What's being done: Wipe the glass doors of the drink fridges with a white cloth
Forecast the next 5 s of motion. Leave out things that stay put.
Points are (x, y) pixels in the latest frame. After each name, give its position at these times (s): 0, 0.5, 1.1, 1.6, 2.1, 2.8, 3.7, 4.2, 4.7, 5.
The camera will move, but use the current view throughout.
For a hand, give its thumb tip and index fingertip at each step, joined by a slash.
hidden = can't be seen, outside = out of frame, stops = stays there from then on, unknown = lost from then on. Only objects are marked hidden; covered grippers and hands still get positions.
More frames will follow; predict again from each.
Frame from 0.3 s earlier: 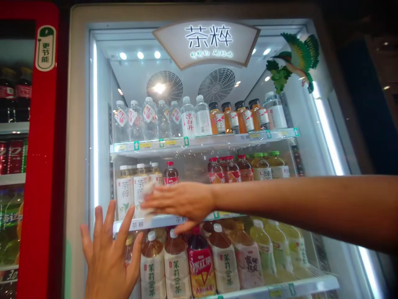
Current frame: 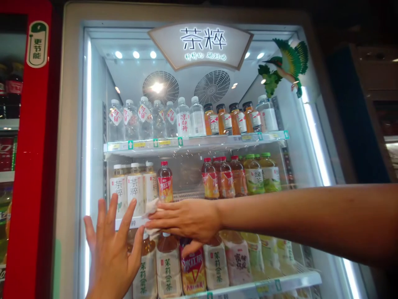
small white cloth: (152, 215) (214, 155) (234, 183) (252, 208) (200, 184) (177, 205) (197, 233) (211, 285) outside outside
left hand: (138, 227)/(135, 201) (185, 210)/(188, 183) (265, 214)/(282, 190) (245, 210)/(258, 188) (204, 206)/(218, 186) (183, 228)/(192, 205) (196, 256)/(204, 230) (191, 284)/(214, 261) outside outside
right hand: (173, 233)/(150, 205) (226, 205)/(207, 178) (248, 220)/(233, 206) (253, 197)/(253, 170) (255, 196)/(258, 172) (228, 237)/(214, 213) (230, 238)/(216, 214) (231, 234)/(217, 213) outside/(239, 280) outside

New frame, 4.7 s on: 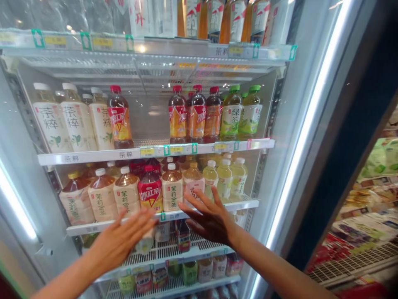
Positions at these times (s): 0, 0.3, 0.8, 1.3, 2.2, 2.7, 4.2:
small white cloth: (149, 227) (170, 246) outside outside (173, 288) (179, 265) (176, 298)
left hand: (139, 234)/(156, 220) (160, 246)/(175, 237) outside outside (156, 296)/(160, 293) (156, 296)/(159, 298) outside
right hand: (189, 217)/(178, 203) (187, 248)/(187, 235) outside/(191, 293) outside (176, 291)/(167, 285) outside/(169, 278) outside

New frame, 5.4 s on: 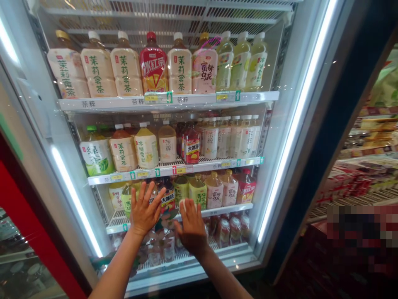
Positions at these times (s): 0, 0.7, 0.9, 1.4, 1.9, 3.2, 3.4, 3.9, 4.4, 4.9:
small white cloth: (184, 205) (182, 175) (185, 203) (176, 201) (178, 195) (219, 195) (188, 202) (184, 205) (183, 202) (182, 192)
right hand: (176, 212)/(181, 195) (172, 196)/(179, 177) (178, 212)/(182, 195) (177, 211)/(178, 194) (177, 206)/(179, 189) (205, 206)/(218, 192) (186, 215)/(190, 197) (182, 220)/(186, 202) (183, 216)/(186, 198) (179, 205)/(180, 186)

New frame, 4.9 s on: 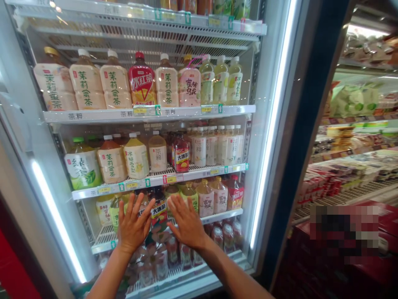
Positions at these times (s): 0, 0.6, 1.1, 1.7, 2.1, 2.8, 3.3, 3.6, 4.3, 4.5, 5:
small white cloth: (173, 203) (162, 159) (135, 176) (156, 210) (186, 197) (174, 136) (123, 153) (134, 139) (187, 196) (231, 151) (229, 174)
left hand: (151, 213)/(154, 201) (110, 214)/(105, 199) (103, 225)/(99, 208) (131, 198)/(132, 180) (158, 192)/(166, 175) (132, 189)/(135, 170) (104, 196)/(100, 177) (107, 198)/(105, 179) (152, 193)/(157, 175) (170, 193)/(177, 175) (181, 191)/(191, 174)
right hand: (170, 216)/(171, 196) (153, 195)/(151, 172) (136, 208)/(125, 187) (167, 221)/(151, 204) (193, 208)/(182, 190) (167, 173)/(165, 146) (129, 186)/(117, 159) (134, 175)/(125, 146) (192, 206)/(182, 188) (210, 177)/(218, 156) (215, 191)/(226, 173)

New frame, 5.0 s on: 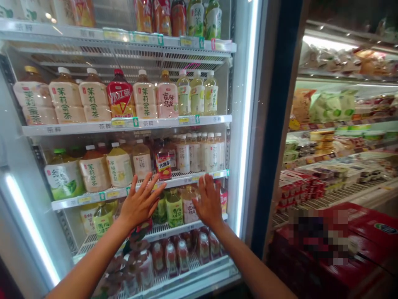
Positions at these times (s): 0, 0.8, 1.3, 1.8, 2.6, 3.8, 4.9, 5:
small white cloth: (205, 183) (173, 190) (152, 197) (138, 209) (178, 196) (207, 213) (163, 193) (136, 206)
left hand: (159, 200)/(166, 184) (143, 222)/(145, 207) (125, 230)/(122, 212) (127, 229)/(120, 212) (139, 237)/(136, 219) (160, 217)/(163, 203) (119, 211)/(114, 194) (114, 211)/(108, 194)
right hand: (193, 199)/(201, 182) (162, 210)/(170, 192) (140, 222)/(145, 202) (131, 227)/(132, 210) (163, 214)/(168, 199) (192, 224)/(200, 210) (157, 206)/(162, 189) (139, 217)/(136, 198)

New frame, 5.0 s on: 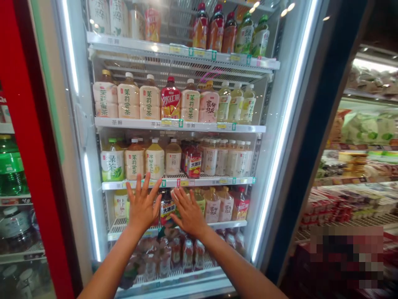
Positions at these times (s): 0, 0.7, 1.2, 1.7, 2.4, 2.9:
small white cloth: (177, 194) (152, 154) (117, 186) (141, 199) (229, 171) (218, 194)
left hand: (159, 196)/(160, 179) (126, 200)/(124, 182) unknown
right hand: (177, 205)/(179, 187) (144, 183)/(143, 162) (120, 208)/(112, 188) (150, 211)/(139, 193) (213, 187)/(223, 170) (219, 205)/(224, 189)

